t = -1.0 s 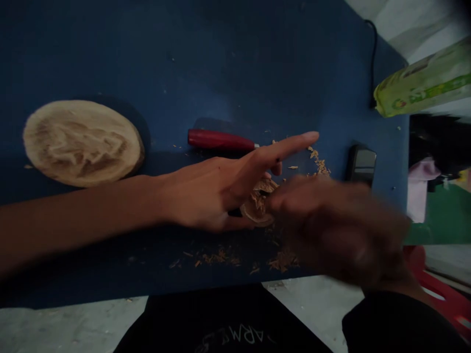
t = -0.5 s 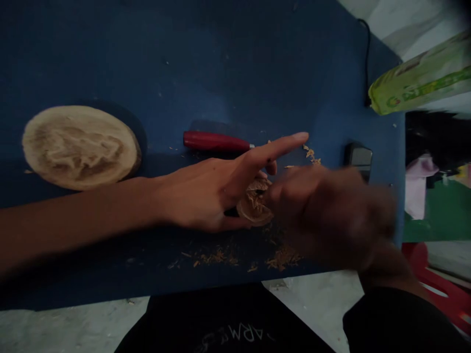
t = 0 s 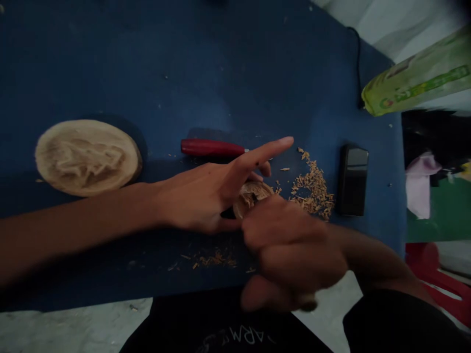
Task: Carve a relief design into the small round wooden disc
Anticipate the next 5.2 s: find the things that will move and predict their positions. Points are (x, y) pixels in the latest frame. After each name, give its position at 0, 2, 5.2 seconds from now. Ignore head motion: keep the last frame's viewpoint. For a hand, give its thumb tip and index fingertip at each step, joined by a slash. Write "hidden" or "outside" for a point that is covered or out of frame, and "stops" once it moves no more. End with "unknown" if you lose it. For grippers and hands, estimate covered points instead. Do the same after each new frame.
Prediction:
wooden-handled carving chisel: (255, 199) (262, 188) hidden
left hand: (249, 229)/(292, 137) (255, 215)/(294, 140) (255, 210)/(295, 137)
right hand: (233, 271)/(275, 261) (319, 184)/(332, 237) unknown

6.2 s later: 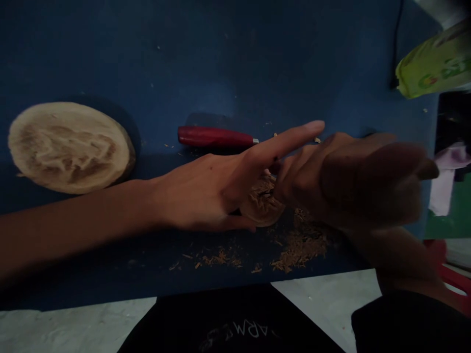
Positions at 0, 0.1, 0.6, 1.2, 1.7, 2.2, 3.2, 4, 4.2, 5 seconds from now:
wooden-handled carving chisel: (274, 192) (350, 189) (278, 197) (286, 188) (297, 175) (302, 173) (425, 121) (440, 143) (419, 127) (458, 150)
left hand: (264, 213)/(347, 127) (265, 213)/(346, 128) (270, 219)/(329, 121) (259, 217)/(323, 110) (247, 214)/(287, 108) (253, 216)/(294, 106) (250, 208)/(283, 92) (253, 218)/(288, 95) (251, 220)/(284, 106) (256, 222)/(290, 99)

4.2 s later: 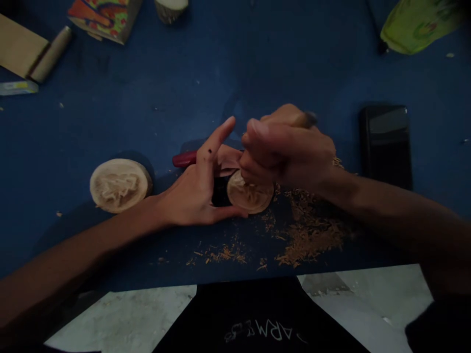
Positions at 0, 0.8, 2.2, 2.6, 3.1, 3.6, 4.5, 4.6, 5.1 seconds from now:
wooden-handled carving chisel: (305, 121) (337, 130) (301, 152) (279, 171) (272, 177) (267, 181) (286, 184) (282, 178) (269, 186)
left hand: (247, 218)/(227, 127) (246, 219)/(221, 125) (245, 208)/(225, 118) (245, 215)/(221, 125) (243, 212)/(222, 121) (244, 220)/(234, 119) (247, 221)/(236, 121) (246, 218)/(236, 121) (245, 220)/(234, 124)
right hand: (214, 137)/(288, 158) (248, 132)/(320, 165) (246, 166)/(289, 169) (292, 163)/(302, 174) unknown

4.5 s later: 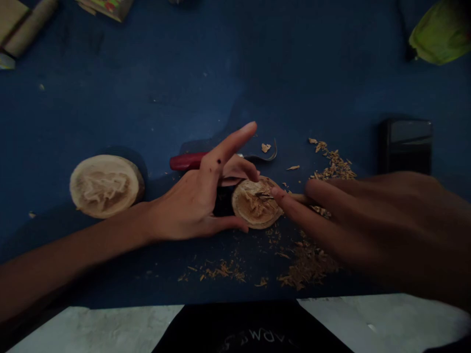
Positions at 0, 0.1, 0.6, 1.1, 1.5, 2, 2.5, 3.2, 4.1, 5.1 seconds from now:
wooden-handled carving chisel: (297, 197) (293, 191) (278, 198) (279, 196) (295, 214) (288, 213) (271, 188) (295, 194) (274, 188) (274, 201)
left hand: (250, 236)/(254, 123) (249, 232)/(253, 123) (248, 233)/(248, 125) (249, 231)/(250, 123) (250, 236)/(251, 125) (249, 224)/(251, 126) (244, 213)/(255, 124) (251, 223)/(257, 120) (248, 217)/(258, 124) (256, 246)/(265, 138)
right hand: (302, 202)/(295, 212) (308, 188)/(293, 202) (296, 205)/(300, 210) (308, 190)/(281, 189) (296, 220)/(285, 215) (285, 218)/(269, 205) (304, 180)/(277, 185) (312, 195)/(289, 202) (289, 195)/(279, 190) (315, 193)/(284, 198)

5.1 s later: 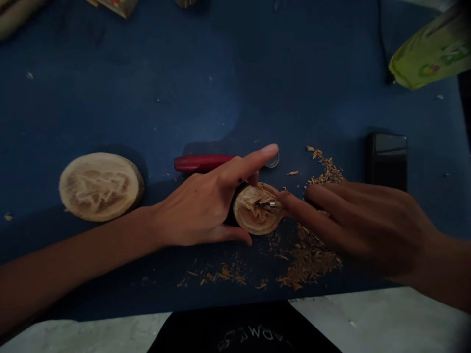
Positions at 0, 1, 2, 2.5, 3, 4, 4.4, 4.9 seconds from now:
wooden-handled carving chisel: (275, 204) (278, 204) (296, 208) (279, 206) (272, 204) (277, 208) (276, 207) (286, 205)
left hand: (259, 248)/(275, 144) (265, 249)/(290, 138) (271, 241)/(312, 161) (266, 240)/(302, 137) (262, 255)/(310, 154) (261, 255)/(293, 161) (264, 250)/(295, 161) (261, 257)/(300, 171)
right hand: (314, 197)/(284, 202) (321, 198)/(289, 202) (305, 200)/(292, 197) (310, 206)/(303, 214) (309, 203)/(290, 209) (307, 205)/(297, 209) (310, 210)/(295, 211) (293, 200)/(307, 209)

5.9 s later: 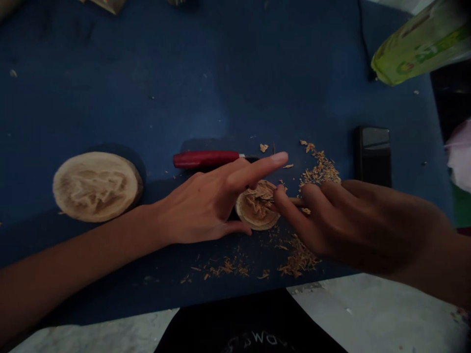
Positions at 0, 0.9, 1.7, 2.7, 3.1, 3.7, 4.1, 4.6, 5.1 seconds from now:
wooden-handled carving chisel: (294, 202) (283, 192) (297, 197) (287, 207) (280, 202) (275, 207) stops
left hand: (266, 243)/(295, 156) (263, 247)/(297, 158) (262, 238)/(290, 156) (261, 240)/(286, 154) (261, 247)/(291, 153) (260, 223)/(292, 157) (266, 228)/(292, 161) (270, 229)/(289, 161) (259, 228)/(290, 160)
right hand: (298, 198)/(305, 207) (289, 188)/(280, 189) (300, 192)/(289, 195) (288, 205)/(281, 189) (312, 193)/(291, 195) (308, 205)/(283, 204) (308, 203)/(284, 203) (309, 201)/(284, 204) (306, 206)/(285, 210)

